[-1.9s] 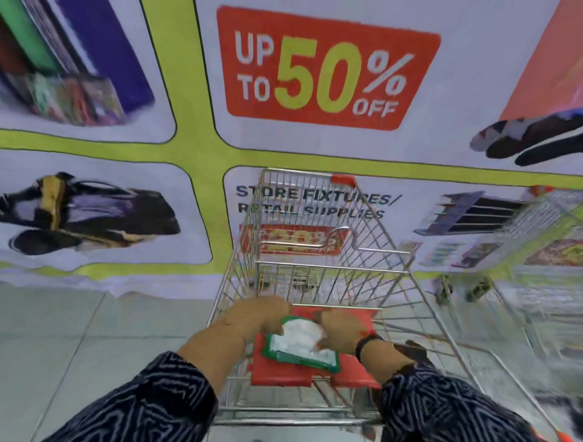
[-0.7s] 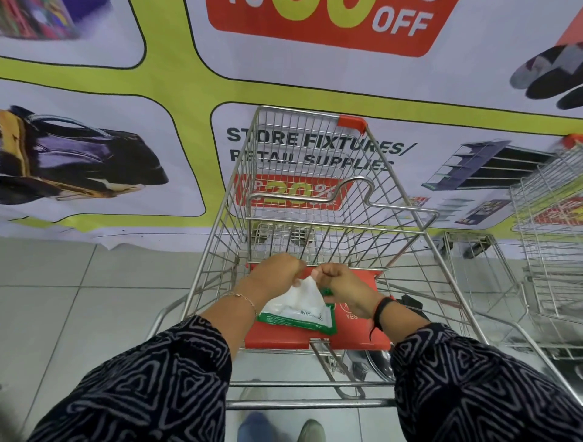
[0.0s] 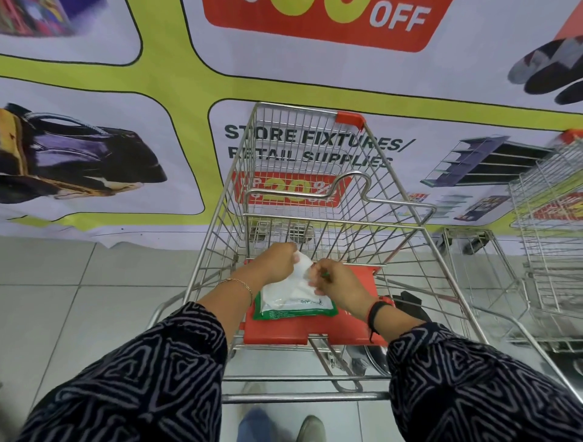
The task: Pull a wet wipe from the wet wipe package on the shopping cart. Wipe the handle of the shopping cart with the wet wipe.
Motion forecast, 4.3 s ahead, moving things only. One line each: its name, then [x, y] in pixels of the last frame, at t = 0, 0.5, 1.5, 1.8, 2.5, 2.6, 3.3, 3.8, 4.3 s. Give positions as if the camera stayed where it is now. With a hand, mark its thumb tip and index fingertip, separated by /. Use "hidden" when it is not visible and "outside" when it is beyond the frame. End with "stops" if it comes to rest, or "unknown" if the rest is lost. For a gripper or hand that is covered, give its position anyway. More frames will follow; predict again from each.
white wet wipe: [299, 272] [287, 277] [245, 258] [271, 258] outside outside outside outside outside
left hand: [296, 254]/[293, 262] [287, 259]/[281, 264] [245, 220]/[245, 230] [272, 216]/[277, 232] outside/[353, 426] [244, 440]/[257, 394] outside/[176, 375] outside/[188, 375] outside/[194, 372]
right hand: [319, 280]/[308, 281] [311, 284]/[298, 276] [320, 293]/[304, 279] [311, 304]/[296, 267] outside outside outside outside outside

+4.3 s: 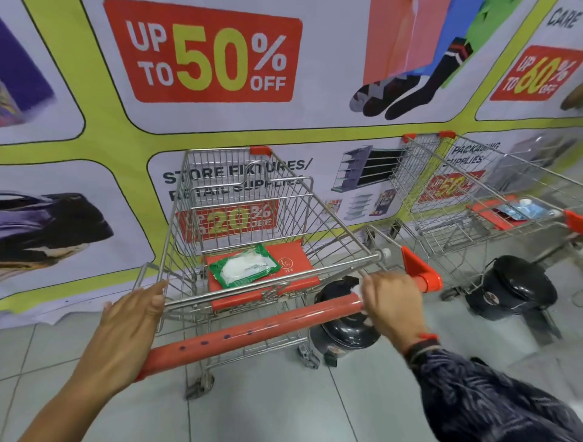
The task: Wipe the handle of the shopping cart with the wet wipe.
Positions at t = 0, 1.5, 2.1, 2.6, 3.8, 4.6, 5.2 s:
white wet wipe: [360, 296] [237, 338] [248, 333] [271, 326] [235, 337] [272, 327] [218, 344]
left hand: [157, 302]/[172, 277] [138, 286]/[162, 267] [147, 297]/[149, 258] [150, 297]/[149, 256] [140, 294]/[155, 255] stops
right hand: [362, 276]/[369, 297] [202, 329]/[220, 350] [218, 321]/[229, 343] [247, 323]/[262, 340] [202, 329]/[220, 344] [242, 325]/[258, 341] [181, 338]/[196, 346]

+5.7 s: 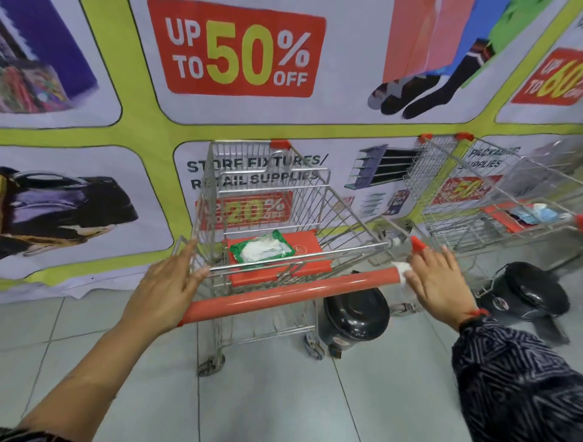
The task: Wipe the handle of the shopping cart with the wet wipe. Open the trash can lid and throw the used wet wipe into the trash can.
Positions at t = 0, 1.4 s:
white wet wipe: [404, 272] [440, 287]
left hand: [207, 265]/[195, 236] [448, 248]/[428, 228]
right hand: [402, 264]/[410, 270] [450, 298]/[453, 297]

